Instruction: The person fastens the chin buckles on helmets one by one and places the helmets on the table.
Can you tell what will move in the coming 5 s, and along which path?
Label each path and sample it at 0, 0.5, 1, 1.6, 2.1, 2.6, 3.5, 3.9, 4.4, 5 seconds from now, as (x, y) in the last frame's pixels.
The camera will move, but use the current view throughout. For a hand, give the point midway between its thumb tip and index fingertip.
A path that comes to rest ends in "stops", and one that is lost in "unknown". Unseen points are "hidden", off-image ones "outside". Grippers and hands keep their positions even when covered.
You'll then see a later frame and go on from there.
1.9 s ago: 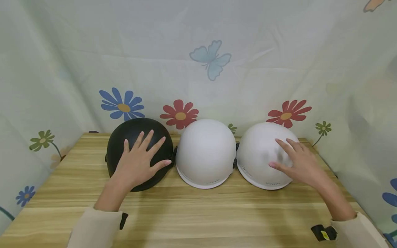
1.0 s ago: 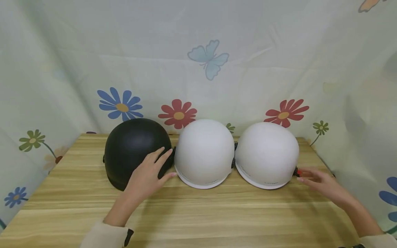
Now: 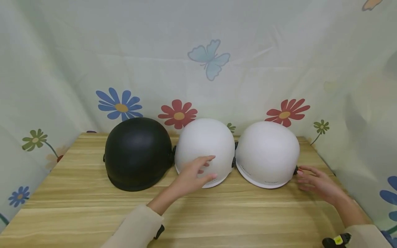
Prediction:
left hand: (212, 166) (228, 166) (239, 167) (246, 165) (247, 162) unknown

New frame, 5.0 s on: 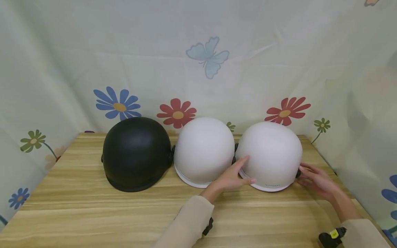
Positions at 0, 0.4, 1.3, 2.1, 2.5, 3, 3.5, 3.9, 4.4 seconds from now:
white helmet with black chin strap: (269, 156) (271, 157) (274, 150) (273, 144) (270, 142) (270, 143) (269, 145) (267, 146) (267, 154)
left hand: (247, 166) (248, 166) (246, 160) (245, 154) (260, 154) (258, 155) (262, 155) (262, 155) (257, 154)
right hand: (293, 165) (296, 164) (302, 151) (298, 143) (294, 140) (292, 137) (288, 133) (286, 132) (281, 134)

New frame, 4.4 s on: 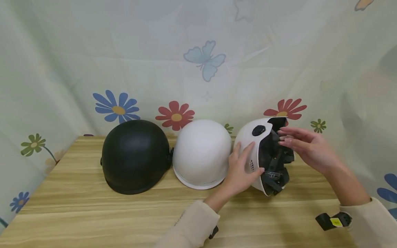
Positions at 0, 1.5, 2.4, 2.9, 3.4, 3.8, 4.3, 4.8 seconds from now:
white helmet with black chin strap: (264, 154) (267, 155) (269, 154) (269, 153) (271, 154) (271, 155) (271, 158) (272, 159)
left hand: (254, 155) (242, 158) (237, 159) (236, 155) (237, 147) (238, 149) (237, 155) (239, 159)
right hand: (276, 135) (296, 163) (294, 165) (293, 161) (294, 161) (295, 159) (297, 155) (299, 154)

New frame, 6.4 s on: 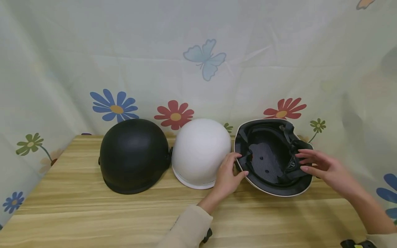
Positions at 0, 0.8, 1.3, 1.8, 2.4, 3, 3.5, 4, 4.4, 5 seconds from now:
right hand: (293, 158) (287, 168) (283, 172) (283, 171) (282, 172) (285, 175) (286, 179) (286, 181) (286, 174) (279, 172)

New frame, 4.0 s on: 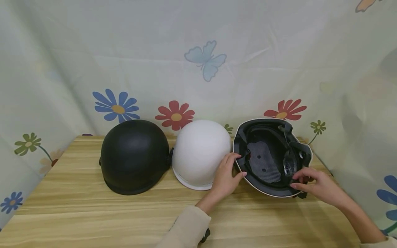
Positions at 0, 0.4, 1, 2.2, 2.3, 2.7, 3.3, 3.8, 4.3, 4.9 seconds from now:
left hand: (238, 162) (238, 162) (239, 163) (243, 162) (243, 162) (240, 159) (243, 161) (237, 158) (239, 159) (231, 157)
right hand: (286, 182) (286, 175) (279, 173) stops

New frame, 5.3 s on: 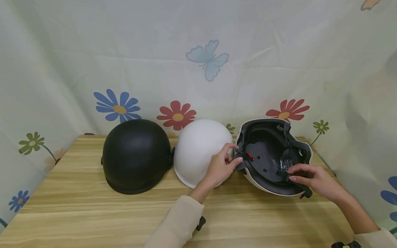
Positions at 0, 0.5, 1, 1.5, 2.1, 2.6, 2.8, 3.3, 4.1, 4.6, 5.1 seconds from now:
left hand: (236, 152) (240, 155) (237, 154) (237, 153) (238, 153) (239, 152) (239, 153) (241, 154) (241, 151) (242, 153) (244, 155)

